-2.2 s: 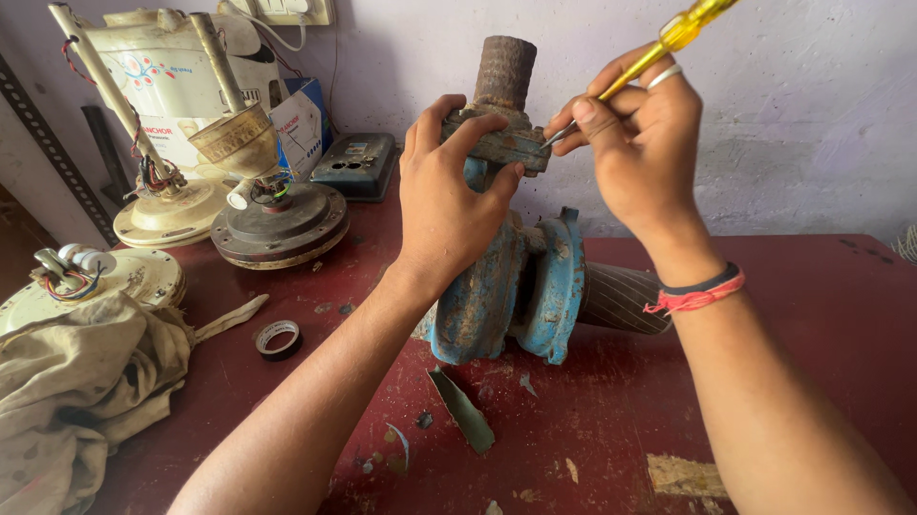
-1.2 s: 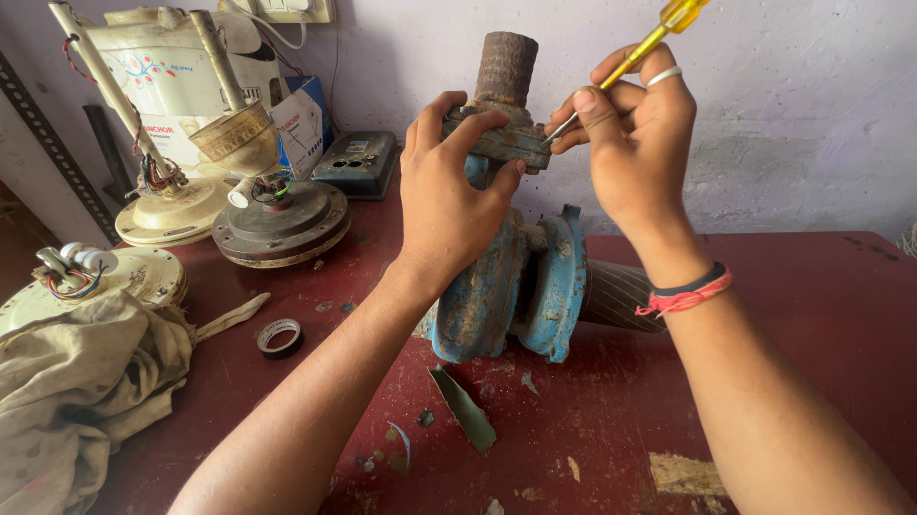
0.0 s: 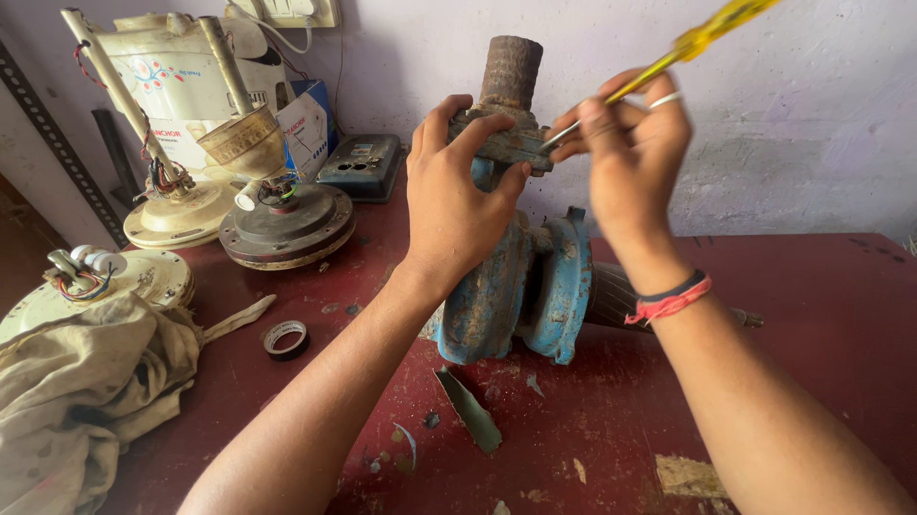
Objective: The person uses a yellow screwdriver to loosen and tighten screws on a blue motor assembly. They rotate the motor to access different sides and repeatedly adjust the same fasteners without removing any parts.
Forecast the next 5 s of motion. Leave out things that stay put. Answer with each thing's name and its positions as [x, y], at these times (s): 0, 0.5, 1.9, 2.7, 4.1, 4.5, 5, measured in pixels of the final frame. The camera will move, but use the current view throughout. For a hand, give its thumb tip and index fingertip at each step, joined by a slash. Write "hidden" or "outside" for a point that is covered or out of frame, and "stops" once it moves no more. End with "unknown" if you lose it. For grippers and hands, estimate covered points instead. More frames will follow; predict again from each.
yellow screwdriver: [673, 56] [666, 54] [694, 77] [706, 102] stops
right hand: [590, 93]/[605, 86] [581, 99]/[600, 91] [600, 107]/[616, 112] [575, 132]/[572, 155] [580, 130]/[576, 152] [591, 127]/[586, 151] [588, 128]/[585, 154]

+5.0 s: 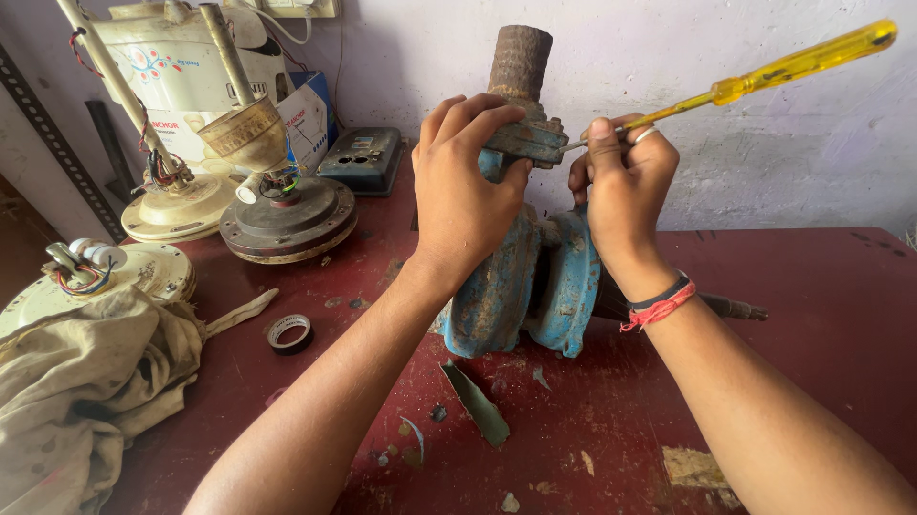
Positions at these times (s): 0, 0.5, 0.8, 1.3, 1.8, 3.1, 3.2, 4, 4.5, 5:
yellow screwdriver: [718, 94] [714, 95] [720, 91] [723, 96] [723, 94] [711, 92] [714, 91] [701, 98] [683, 150] [669, 196]
left hand: [525, 169]/[520, 115] [524, 168]/[519, 113] [524, 168]/[519, 115] [528, 167]/[525, 115] [528, 165]/[525, 118] [525, 163]/[526, 123] [525, 165]/[526, 124] [463, 162]/[474, 109] [431, 159]/[435, 124] [422, 155]/[426, 127]
right hand: [597, 119]/[593, 145] [598, 118]/[594, 147] [602, 119]/[599, 144] [593, 124]/[589, 150] [598, 119]/[592, 146] [596, 117]/[591, 146] [596, 117]/[594, 146] [568, 135]/[575, 161] [560, 150]/[562, 171] [552, 159]/[561, 168]

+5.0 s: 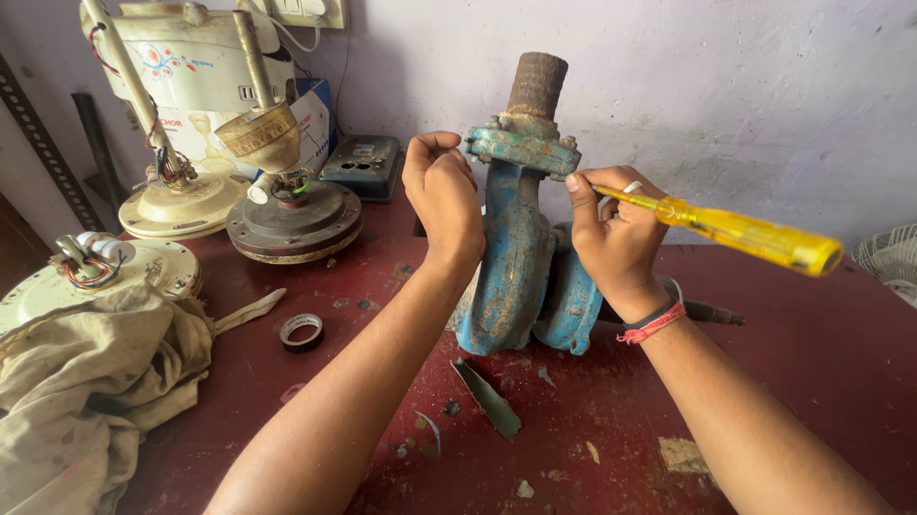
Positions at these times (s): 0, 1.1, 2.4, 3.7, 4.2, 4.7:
yellow screwdriver: [673, 212] [709, 201] [712, 202] [708, 208] stops
left hand: [451, 167]/[456, 142] [456, 162]/[463, 140] [461, 163]/[468, 141] [463, 164]/[472, 145] stops
right hand: [572, 175]/[579, 184] [589, 171]/[591, 192] [597, 171]/[591, 191] [589, 175]/[588, 192] stops

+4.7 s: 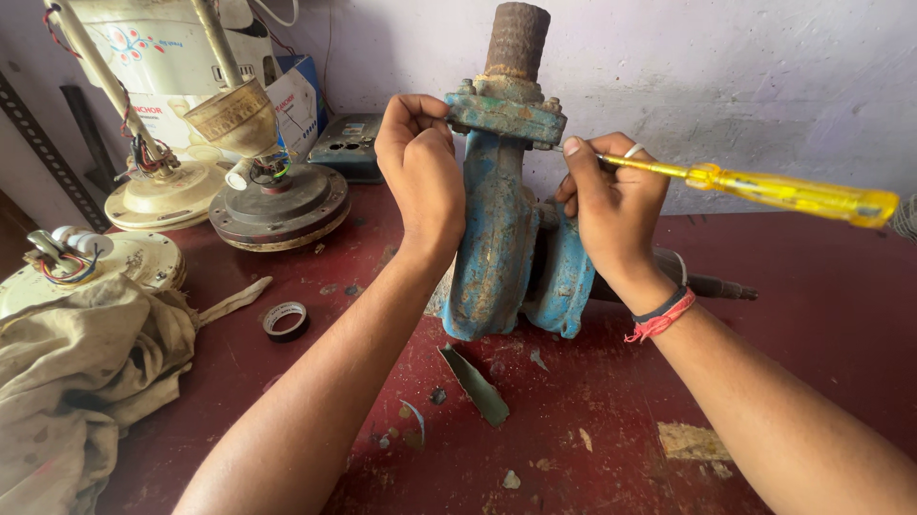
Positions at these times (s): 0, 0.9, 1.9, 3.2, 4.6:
yellow screwdriver: [702, 176] [706, 173] [701, 181] [662, 229] [659, 235]
right hand: [571, 145]/[571, 164] [571, 144]/[571, 167] [567, 148]/[565, 166] [556, 159]/[556, 168] [557, 160]/[557, 169]

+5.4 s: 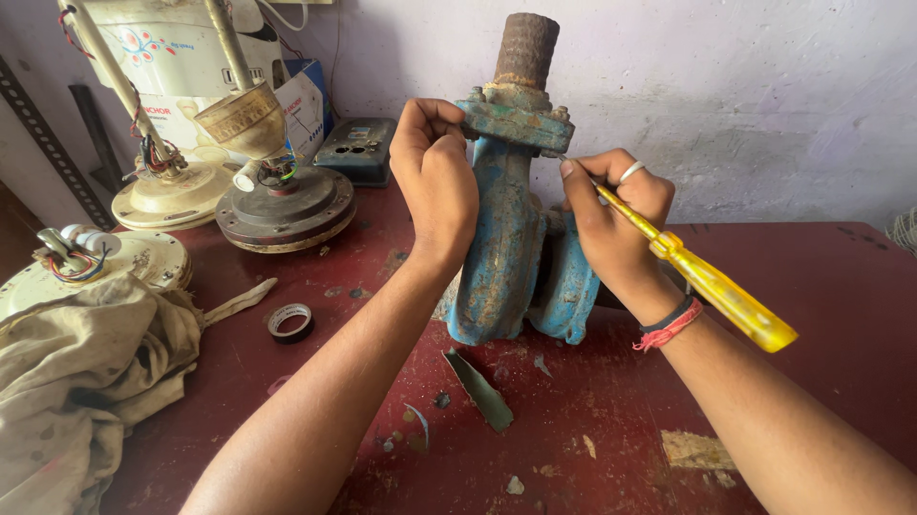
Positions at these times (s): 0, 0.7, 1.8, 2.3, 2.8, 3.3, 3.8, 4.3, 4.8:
yellow screwdriver: [666, 245] [676, 230] [655, 254] [660, 251] [649, 249] [651, 255] [658, 250] [655, 252] [649, 255]
left hand: [448, 146]/[460, 124] [449, 145]/[461, 123] [496, 146]/[496, 96] [528, 182]/[516, 91] [449, 129]/[464, 92] [448, 135]/[461, 92] [451, 137]/[461, 93] [452, 139]/[462, 94] [458, 141]/[462, 92]

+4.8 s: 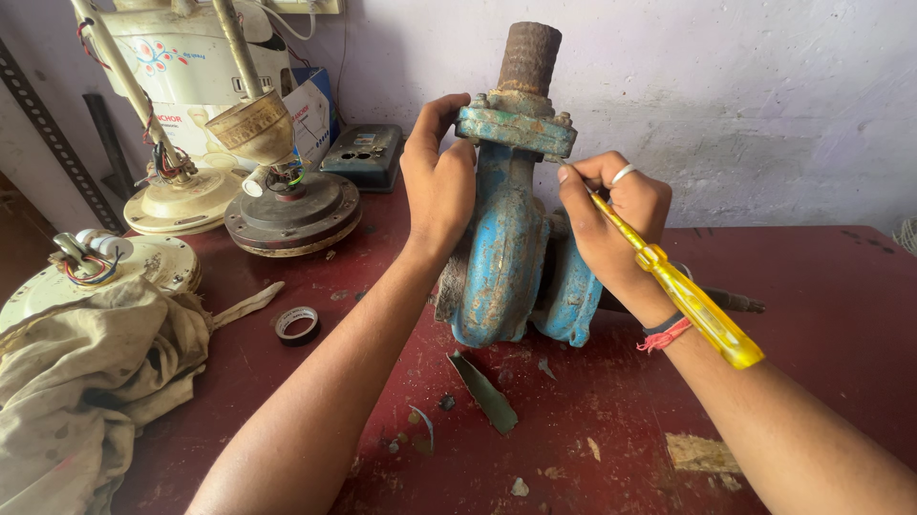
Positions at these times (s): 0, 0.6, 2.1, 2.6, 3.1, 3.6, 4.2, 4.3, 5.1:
yellow screwdriver: [651, 257] [658, 260] [525, 388] [430, 424] [413, 481] [421, 472] stops
dark green sandpaper strip: [484, 393] [484, 393] [484, 393] [484, 393] [484, 393] [454, 369] [623, 87] [599, 116] [545, 139]
right hand: [566, 168]/[572, 183] [569, 166]/[572, 177] [511, 302]/[521, 306] [510, 425]/[498, 427] [493, 474]/[478, 453] [489, 409]/[506, 398] [616, 114]/[614, 106] [604, 134]/[600, 122] [544, 145]/[580, 135]

